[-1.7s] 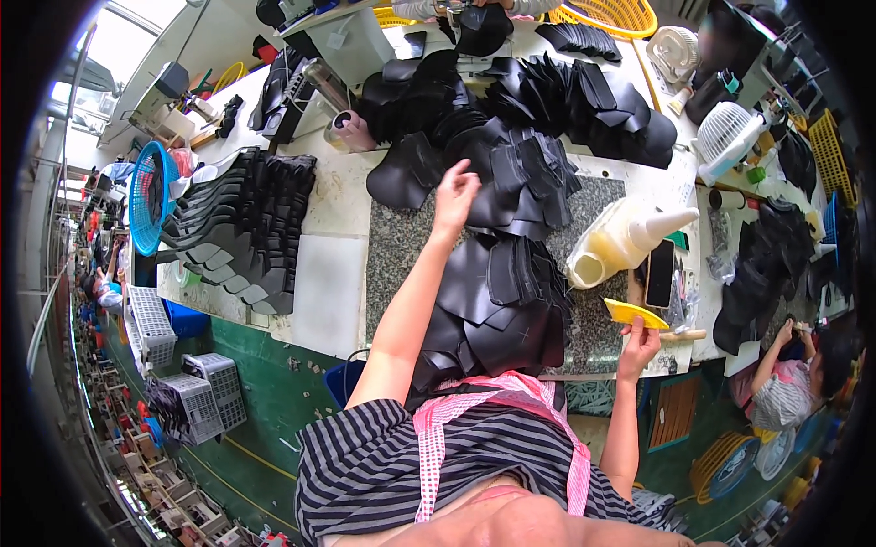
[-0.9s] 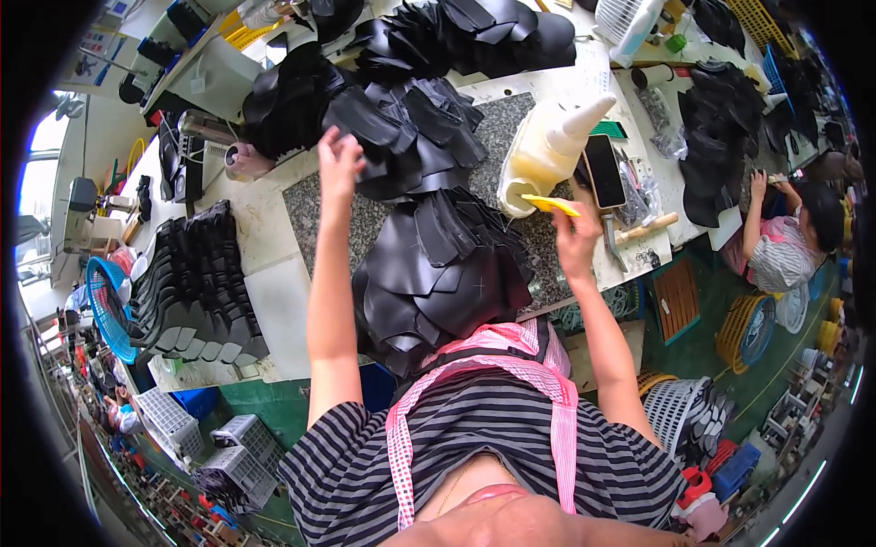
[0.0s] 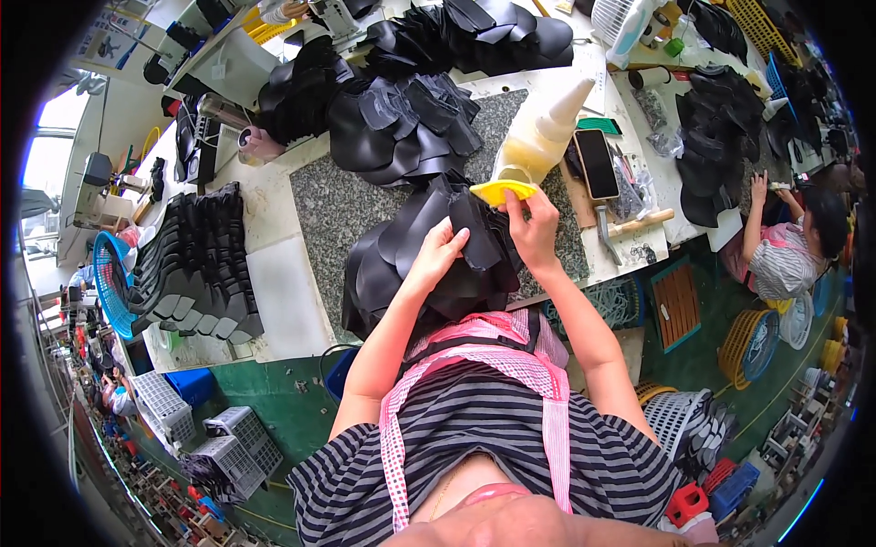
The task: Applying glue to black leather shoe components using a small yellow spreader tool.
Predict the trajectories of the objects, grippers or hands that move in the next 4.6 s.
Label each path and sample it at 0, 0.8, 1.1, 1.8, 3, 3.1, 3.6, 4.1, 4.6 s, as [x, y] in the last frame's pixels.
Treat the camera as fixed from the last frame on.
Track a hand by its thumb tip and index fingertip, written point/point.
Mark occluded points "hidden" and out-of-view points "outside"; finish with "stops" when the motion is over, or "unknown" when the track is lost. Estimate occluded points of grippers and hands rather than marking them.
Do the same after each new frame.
yellow glue brush: [502, 191] [513, 247] [510, 262] [496, 189] [487, 189] [493, 208] [518, 269] [487, 210] [502, 232]
black leather shoe piece: [458, 230] [454, 225] [454, 222] [426, 229] [359, 129] stops
left hand: [467, 228]/[474, 222] [464, 218]/[471, 208] [464, 218]/[472, 207] [419, 215]/[425, 203] [457, 218]/[466, 214] [457, 217]/[466, 213] [449, 213]/[461, 213] [454, 218]/[463, 216] [454, 221]/[463, 217]
right hand: [509, 196]/[508, 195] [520, 243]/[518, 236] [527, 261]/[517, 252] [506, 193]/[504, 187] [496, 195]/[494, 190] [502, 211]/[498, 202] [534, 268]/[521, 257] [497, 218]/[495, 213] [509, 234]/[507, 228]

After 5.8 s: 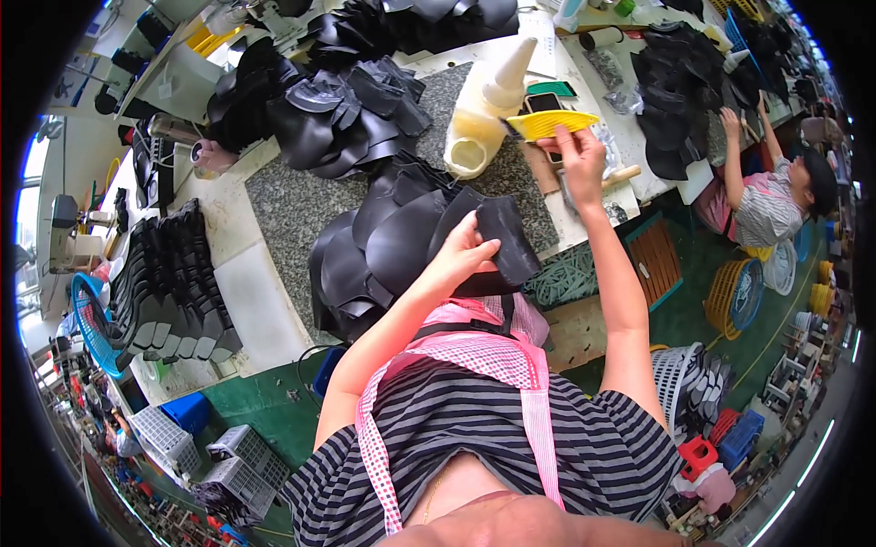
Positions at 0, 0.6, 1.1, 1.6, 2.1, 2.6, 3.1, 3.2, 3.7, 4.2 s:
yellow glue brush: [550, 124] [538, 124] [503, 146] [479, 178] [459, 151] [492, 159] [491, 162] [457, 160] [488, 188] [464, 175]
black leather shoe piece: [490, 243] [549, 198] stops
black leather shoe piece: [411, 239] [411, 239] [420, 238] [410, 216] [417, 213] [413, 207] [413, 197] stops
left hand: [500, 239]/[502, 211] [505, 261]/[504, 241] [488, 245]/[457, 251] [414, 217]/[417, 204] [421, 213]/[426, 198] [411, 205]/[419, 192] [414, 192]/[422, 181] stops
right hand: [559, 127]/[549, 129] [550, 125]/[537, 124] [508, 147]/[504, 149] [485, 176]/[480, 177] [467, 158]/[465, 157] [502, 164]/[497, 158] [498, 156]/[491, 161] [465, 157]/[464, 159] [493, 191]/[487, 186] [473, 177]/[471, 177]

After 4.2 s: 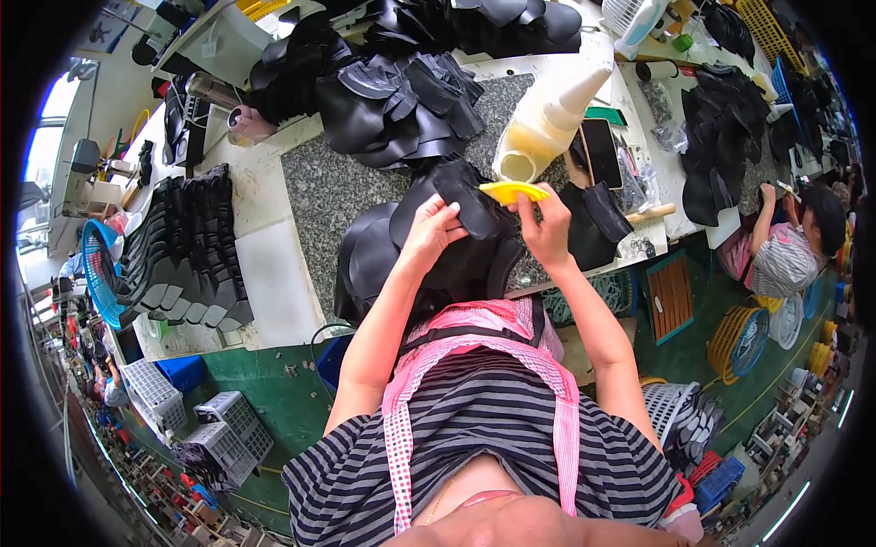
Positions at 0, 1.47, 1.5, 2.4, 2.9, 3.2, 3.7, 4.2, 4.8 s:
yellow glue brush: [513, 191] [503, 185] [496, 180] [525, 218] [519, 226] [578, 207] [577, 193] [583, 187] [549, 179]
black leather shoe piece: [452, 201] [310, 156] [310, 156] [310, 156] [310, 156] [310, 156] [317, 149] [329, 95] [330, 166]
black leather shoe piece: hidden [462, 214] [462, 214] [457, 207] [438, 211] [345, 133] [385, 106] stops
black leather shoe piece: hidden hidden hidden hidden hidden [438, 215] [438, 215] [438, 215] [456, 210]
left hand: [458, 203]/[465, 194] [467, 207]/[473, 202] [468, 208]/[474, 203] [460, 207]/[465, 197] [430, 207]/[434, 194] [328, 141]/[333, 125] [332, 154]/[318, 149] [332, 106]/[334, 102] [465, 205]/[462, 191]
right hand: [522, 194]/[520, 194] [512, 184]/[511, 183] [508, 180]/[506, 178] [537, 216]/[532, 214] [532, 223]/[524, 219] [584, 207]/[580, 207] [583, 195]/[580, 195] [588, 190]/[584, 188] [549, 182]/[544, 182]

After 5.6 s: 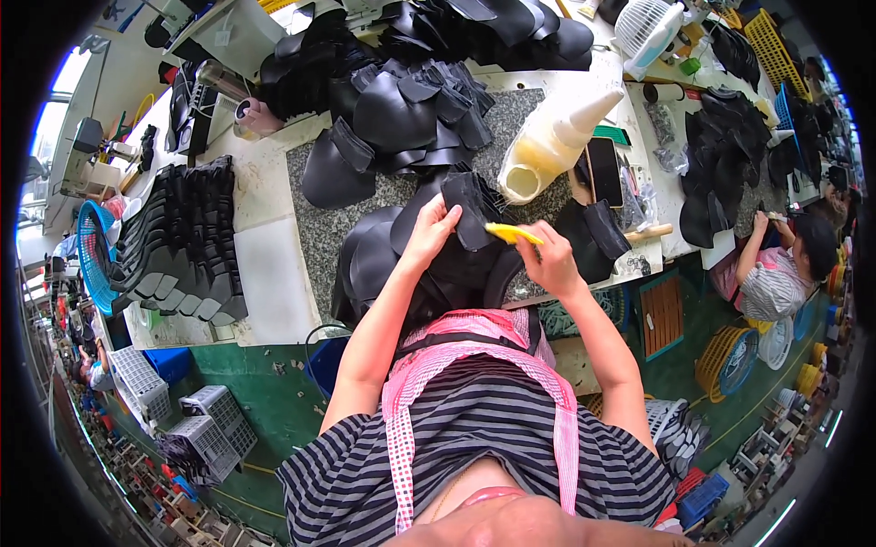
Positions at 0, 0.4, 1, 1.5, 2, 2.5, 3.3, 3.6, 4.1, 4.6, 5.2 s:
yellow glue brush: [513, 234] [506, 212] [482, 177] [572, 182] [562, 191] [493, 166] [543, 249] [503, 192] [500, 166] [558, 187] [517, 195]
black leather shoe piece: [454, 212] [459, 214] [451, 215] [337, 108] [382, 102] [382, 102] [382, 102] [382, 102] [382, 102] [382, 102] hidden
black leather shoe piece: hidden hidden hidden [454, 217] [454, 217] [466, 218] [464, 209] [467, 212] [468, 213] [348, 178] [359, 125]
left hand: [462, 206]/[468, 198] [462, 206]/[469, 199] [455, 207]/[461, 198] [325, 98]/[327, 85] [465, 202]/[440, 191] [470, 204]/[467, 193] [459, 195]/[461, 198] [466, 197]/[475, 194] [467, 200]/[476, 194] [317, 164]/[325, 156] [473, 197]/[460, 190]
right hand: [524, 235]/[522, 228] [514, 224]/[512, 214] [492, 183]/[488, 175] [573, 186]/[573, 185] [568, 187]/[562, 189] [499, 170]/[498, 167] [550, 253]/[545, 243] [516, 194]/[511, 188] [504, 180]/[500, 167] [563, 193]/[562, 191] [527, 192]/[526, 191]

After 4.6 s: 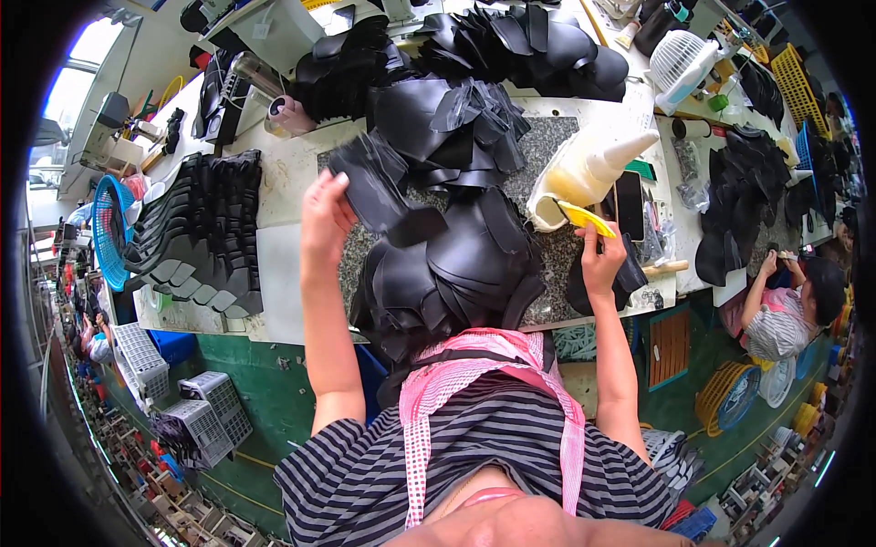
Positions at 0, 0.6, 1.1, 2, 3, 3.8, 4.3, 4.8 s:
yellow glue brush: [583, 217] [543, 222] [529, 235] [567, 257] [588, 220] [531, 195] [542, 261] [535, 214]
black leather shoe piece: [379, 189] [392, 136] [392, 136] [392, 136] [392, 136] hidden hidden hidden
black leather shoe piece: [476, 238] [489, 230] [487, 231] [492, 230] [362, 183] [390, 135] stops
black leather shoe piece: hidden hidden hidden hidden [486, 246] [497, 238] stops
left hand: [351, 174]/[360, 167] [499, 219]/[486, 211] [494, 219]/[500, 225] [492, 215]/[503, 218] [350, 153]/[356, 138] [501, 226]/[499, 231] [502, 222]/[507, 227] [504, 221]/[508, 227]
right hand: [587, 223]/[587, 222] [554, 221]/[552, 219] [547, 234]/[535, 225] [569, 258]/[566, 254] [595, 224]/[591, 220] [541, 202]/[536, 198] [561, 268]/[552, 255] [543, 220]/[540, 216]

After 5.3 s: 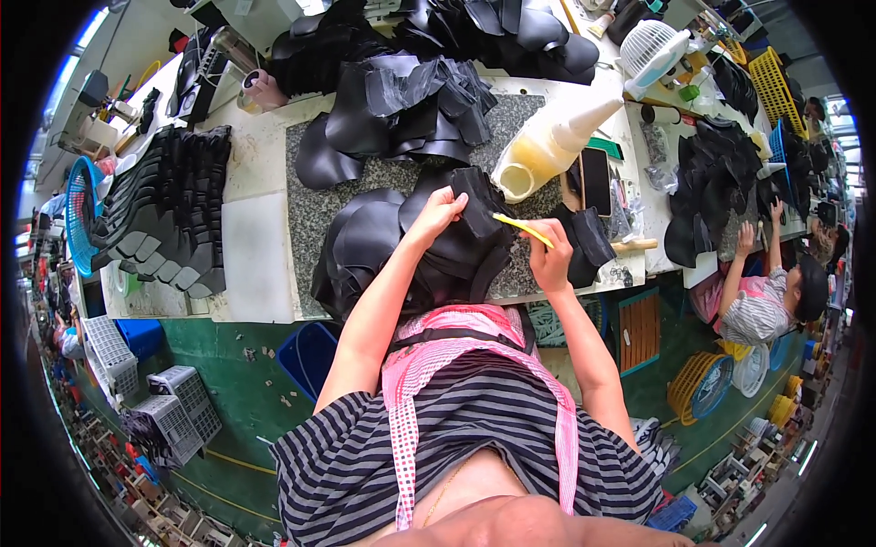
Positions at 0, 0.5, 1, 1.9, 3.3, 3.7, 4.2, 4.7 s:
yellow glue brush: [523, 228] [545, 189] [528, 205] [533, 249] [557, 186] [527, 188] [507, 190] [537, 237]
black leather shoe piece: [464, 205] [347, 102] [359, 108] [359, 108] [359, 108] hidden hidden hidden
black leather shoe piece: hidden [451, 217] [465, 214] [465, 208] [413, 191] [364, 71] stops
left hand: [468, 194]/[467, 203] [336, 93]/[329, 86] [475, 205]/[474, 199] [464, 197]/[472, 198] [402, 166]/[403, 167] [424, 141]/[396, 128] [478, 208]/[480, 206] [473, 208]/[478, 207]
right hand: [533, 232]/[527, 223] [551, 193]/[548, 188] [536, 201]/[533, 199] [539, 249]/[534, 241] [562, 190]/[560, 191] [541, 190]/[537, 182] [516, 194]/[514, 187] [547, 238]/[537, 228]

